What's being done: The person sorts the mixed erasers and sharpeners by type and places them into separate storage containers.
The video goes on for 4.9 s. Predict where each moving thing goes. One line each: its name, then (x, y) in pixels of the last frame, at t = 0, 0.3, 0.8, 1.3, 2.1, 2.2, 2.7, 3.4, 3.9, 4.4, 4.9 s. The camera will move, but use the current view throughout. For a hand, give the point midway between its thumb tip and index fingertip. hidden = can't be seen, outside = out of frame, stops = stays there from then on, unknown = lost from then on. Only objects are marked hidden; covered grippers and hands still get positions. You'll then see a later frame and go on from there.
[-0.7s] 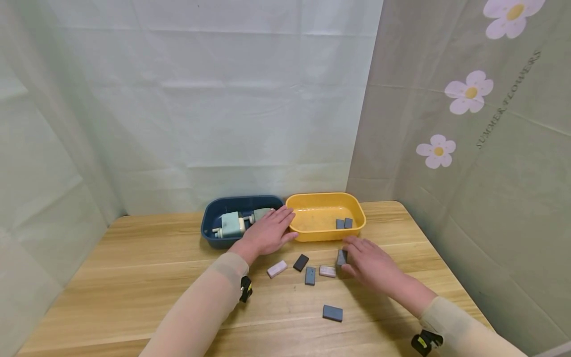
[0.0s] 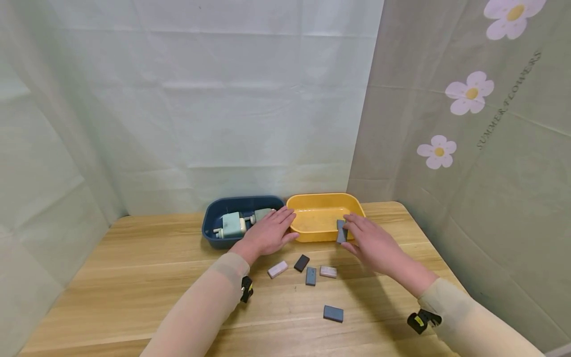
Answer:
dark gray eraser: (341, 231) (340, 226) (337, 217) (334, 210) (331, 207) (331, 206) (331, 208) hidden hidden hidden hidden
right hand: (334, 237) (334, 229) (331, 219) (327, 212) (324, 209) (324, 209) (324, 211) (324, 210) (330, 213) (334, 219) (336, 227)

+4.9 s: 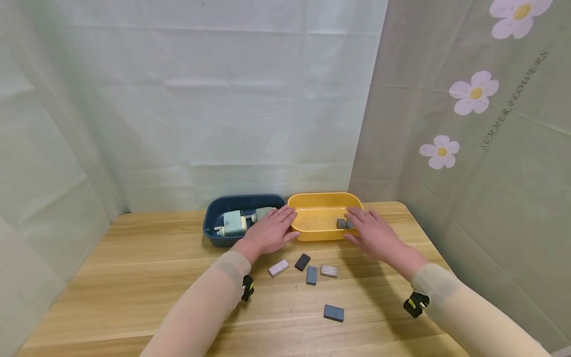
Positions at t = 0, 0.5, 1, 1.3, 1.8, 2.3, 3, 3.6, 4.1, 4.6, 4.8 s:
right hand: (337, 226) (334, 235) (329, 249) (329, 256) (330, 271) (329, 286) (325, 302) (318, 309) (321, 311) (330, 316) (331, 310)

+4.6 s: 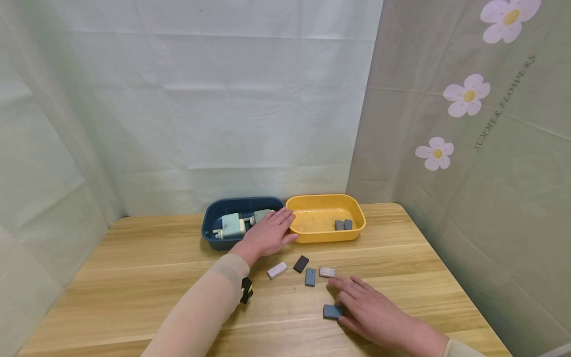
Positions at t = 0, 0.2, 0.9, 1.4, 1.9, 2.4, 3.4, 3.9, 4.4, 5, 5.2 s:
blue-gray eraser: (333, 311) (333, 306) (339, 265) (344, 245) (343, 233) (342, 224) (341, 210) (344, 208) (347, 208) (342, 218) (342, 218)
right hand: (328, 316) (329, 310) (337, 271) (342, 251) (340, 239) (339, 228) (338, 214) (340, 211) (341, 211) (338, 208) (338, 207)

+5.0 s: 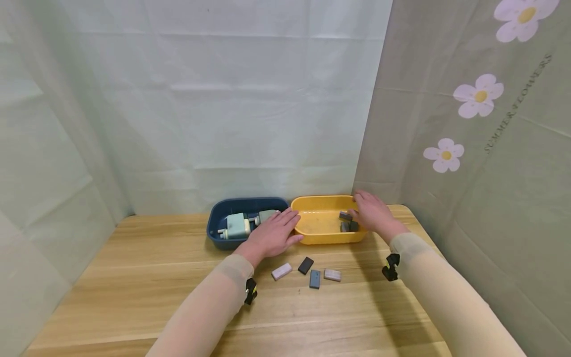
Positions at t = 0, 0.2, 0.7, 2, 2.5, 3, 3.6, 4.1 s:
right hand: (343, 207) (342, 206) (340, 210) (332, 233) (328, 242) (324, 253) (320, 268) (320, 270)

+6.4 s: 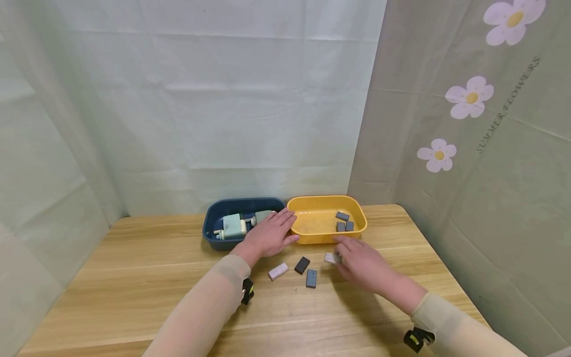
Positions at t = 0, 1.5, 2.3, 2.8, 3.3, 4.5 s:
light gray eraser: (332, 258) (334, 223) (333, 215) (332, 213) (330, 212) hidden
right hand: (327, 261) (330, 225) (329, 217) (328, 217) (328, 217) (323, 217)

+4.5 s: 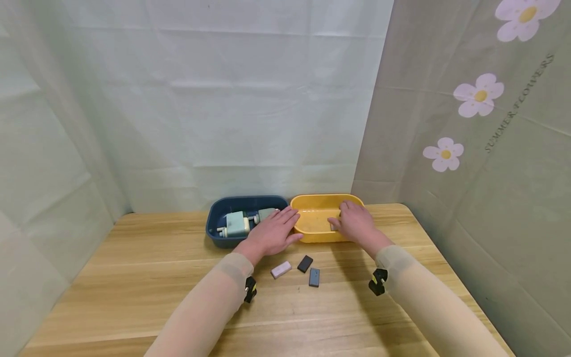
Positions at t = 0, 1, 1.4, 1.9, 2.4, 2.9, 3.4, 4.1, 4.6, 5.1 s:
right hand: (327, 216) (325, 220) (322, 226) (321, 230) (318, 238) (314, 248) (309, 261) (306, 272) stops

